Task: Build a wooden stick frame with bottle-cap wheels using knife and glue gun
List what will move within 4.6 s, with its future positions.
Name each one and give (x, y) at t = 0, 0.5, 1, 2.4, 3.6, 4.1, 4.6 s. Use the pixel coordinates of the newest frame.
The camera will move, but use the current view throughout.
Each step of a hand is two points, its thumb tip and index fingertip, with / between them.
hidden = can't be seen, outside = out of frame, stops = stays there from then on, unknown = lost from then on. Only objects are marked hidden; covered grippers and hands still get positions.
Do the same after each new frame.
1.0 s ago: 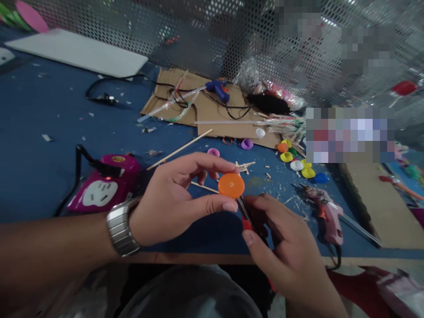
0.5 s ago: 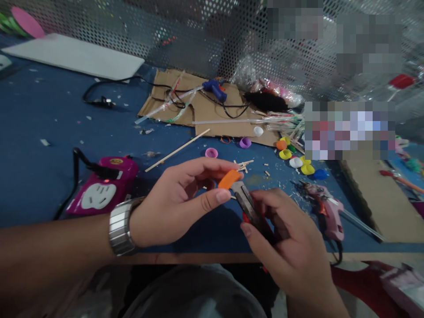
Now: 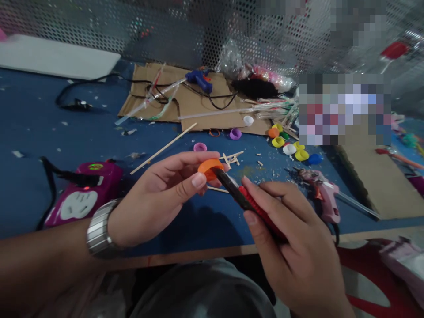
orange bottle cap: (211, 169) (211, 169) (213, 170) (217, 181) (221, 195) (224, 203) (223, 207)
red and black utility knife: (250, 203) (251, 205) (262, 204) (277, 206) (295, 219) (261, 247) (238, 255)
left hand: (214, 174)/(219, 156) (217, 174)/(220, 152) (219, 180)/(223, 156) (224, 189)/(226, 166) (230, 214)/(237, 178) (236, 222)/(249, 195) (240, 232)/(246, 197)
right hand: (252, 214)/(240, 181) (253, 216)/(239, 183) (252, 218)/(238, 185) (258, 224)/(235, 201) (258, 225)/(232, 206) (255, 228)/(235, 225) (248, 234)/(228, 216)

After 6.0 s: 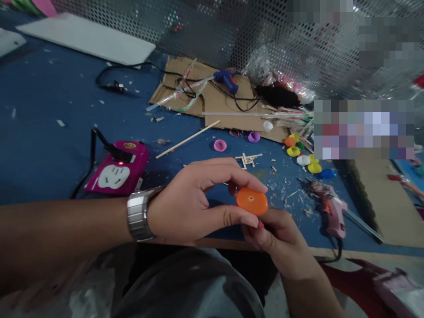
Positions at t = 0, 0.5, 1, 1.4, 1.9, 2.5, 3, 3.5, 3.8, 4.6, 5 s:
orange bottle cap: (252, 201) (245, 191) (238, 163) (218, 145) (219, 146) (222, 147) (222, 148) (222, 148) (222, 147) (232, 158) (232, 153)
red and black utility knife: (260, 225) (262, 211) (284, 189) (298, 193) (324, 200) stops
short wooden stick: (236, 175) (236, 175) (236, 175) (236, 175) (236, 175) (236, 175) (236, 175) (232, 176) (233, 160) (280, 153) (267, 154)
left hand: (267, 227)/(269, 199) (256, 209)/(269, 188) (238, 180)/(257, 148) (229, 148)/(229, 138) (224, 146)/(229, 136) (222, 147)/(228, 139) (221, 146)/(228, 139) (220, 146)/(228, 141) (223, 148)/(227, 139) (229, 161)/(233, 141) (227, 157)/(233, 140)
right hand: (250, 232)/(245, 242) (247, 211)/(245, 195) (276, 190)/(278, 177) (242, 175)/(240, 180) (235, 175)/(235, 182) (234, 175)/(232, 180) (234, 175)/(233, 180) (234, 178)/(233, 180) (235, 177)/(218, 171) (244, 159)/(247, 158) (242, 159)/(241, 163)

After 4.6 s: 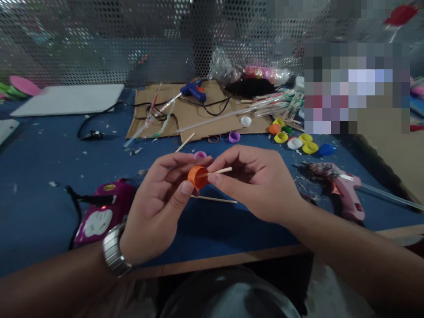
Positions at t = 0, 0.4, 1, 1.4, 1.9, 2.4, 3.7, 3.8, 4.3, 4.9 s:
orange bottle cap: (197, 178) (196, 173) (197, 174) (198, 173) (198, 174) (200, 176) (203, 195) (203, 194) (203, 200) (206, 201)
left hand: (194, 182)/(195, 160) (191, 178)/(194, 159) (191, 180)/(193, 169) (193, 178)/(193, 170) (191, 175)/(193, 176) (196, 178)/(193, 176) (203, 196)/(203, 194) (202, 197)/(203, 194) (205, 205)/(201, 204) (207, 208)/(204, 205)
right hand: (206, 177)/(210, 175) (207, 176)/(209, 179) (206, 178)/(211, 183) (204, 181)/(212, 185) (201, 182)/(214, 186) (203, 183)/(217, 188) (209, 202)/(221, 209) (211, 203)/(220, 213) (202, 196)/(223, 211) (204, 199)/(220, 217)

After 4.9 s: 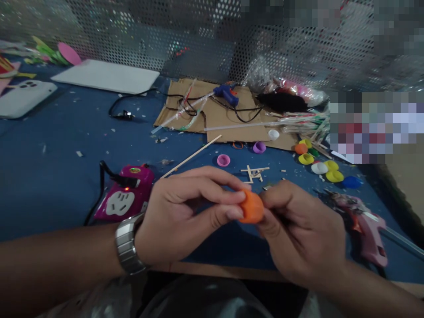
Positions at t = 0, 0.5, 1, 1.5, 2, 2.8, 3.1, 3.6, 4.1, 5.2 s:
orange bottle cap: (250, 208) (248, 197) (241, 202) (239, 192) (244, 189) (229, 182) (223, 179) (236, 198) (242, 198) (250, 207)
short wooden stick: hidden (235, 195) (230, 198) (230, 187) (233, 182) (229, 186) (223, 183) (243, 190) (249, 190) (257, 202)
left hand: (250, 215)/(250, 212) (258, 241)/(261, 180) (252, 223)/(255, 193) (249, 212)/(246, 180) (250, 217)/(246, 177) (238, 190)/(235, 169) (230, 176)/(232, 169) (250, 197)/(219, 177) (259, 200)/(235, 213) (260, 210)/(231, 226)
right hand: (247, 206)/(258, 228) (232, 205)/(249, 209) (243, 201)/(248, 215) (242, 197)/(240, 201) (248, 197)/(249, 207) (243, 241)/(252, 249) unknown

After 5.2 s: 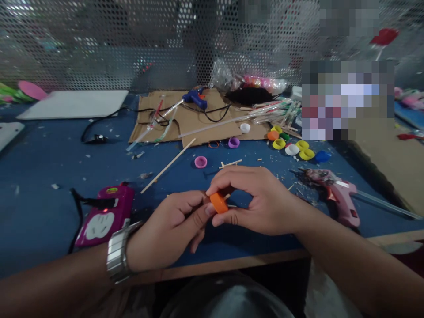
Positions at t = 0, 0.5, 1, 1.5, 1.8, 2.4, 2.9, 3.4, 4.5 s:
short wooden stick: (227, 197) (228, 199) (229, 201) (228, 200) (229, 200) (228, 199) (228, 200) (219, 208) (216, 206)
right hand: (207, 227)/(211, 201) (210, 229)/(212, 203) (211, 228)/(215, 205) (213, 229)/(214, 203) (215, 227)/(214, 207) (217, 223)/(212, 201) (219, 224)/(211, 203) (218, 226)/(216, 205) (221, 222)/(206, 190)

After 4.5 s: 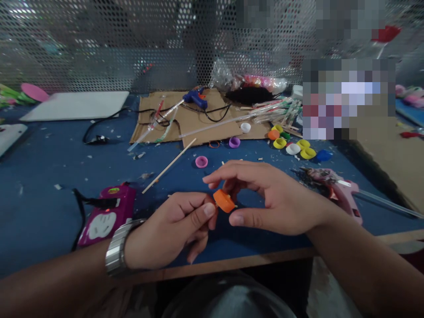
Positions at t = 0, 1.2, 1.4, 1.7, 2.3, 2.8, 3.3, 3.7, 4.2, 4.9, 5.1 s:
orange bottle cap: (224, 201) (223, 204) (224, 205) (224, 205) (224, 206) (224, 205) (227, 208) stops
short wooden stick: (217, 205) (227, 198) (228, 199) (228, 200) (229, 199) (230, 198) (227, 203) (224, 207) (222, 212) stops
left hand: (224, 203)/(208, 227) (225, 204)/(210, 227) (225, 205)/(211, 228) (225, 205)/(211, 228) (225, 204)/(211, 227) (226, 204)/(213, 228) (225, 207)/(215, 225) (227, 207)/(215, 227) (227, 208)/(216, 227) (231, 214)/(217, 233) (232, 216)/(217, 234)
right hand: (222, 222)/(207, 189) (222, 221)/(212, 201) (223, 221)/(211, 202) (222, 224)/(212, 202) (224, 221)/(215, 202) (221, 223)/(212, 201) (218, 228)/(215, 214) (216, 231)/(217, 211) (215, 236)/(218, 211) (218, 241)/(220, 214) (218, 241)/(219, 214)

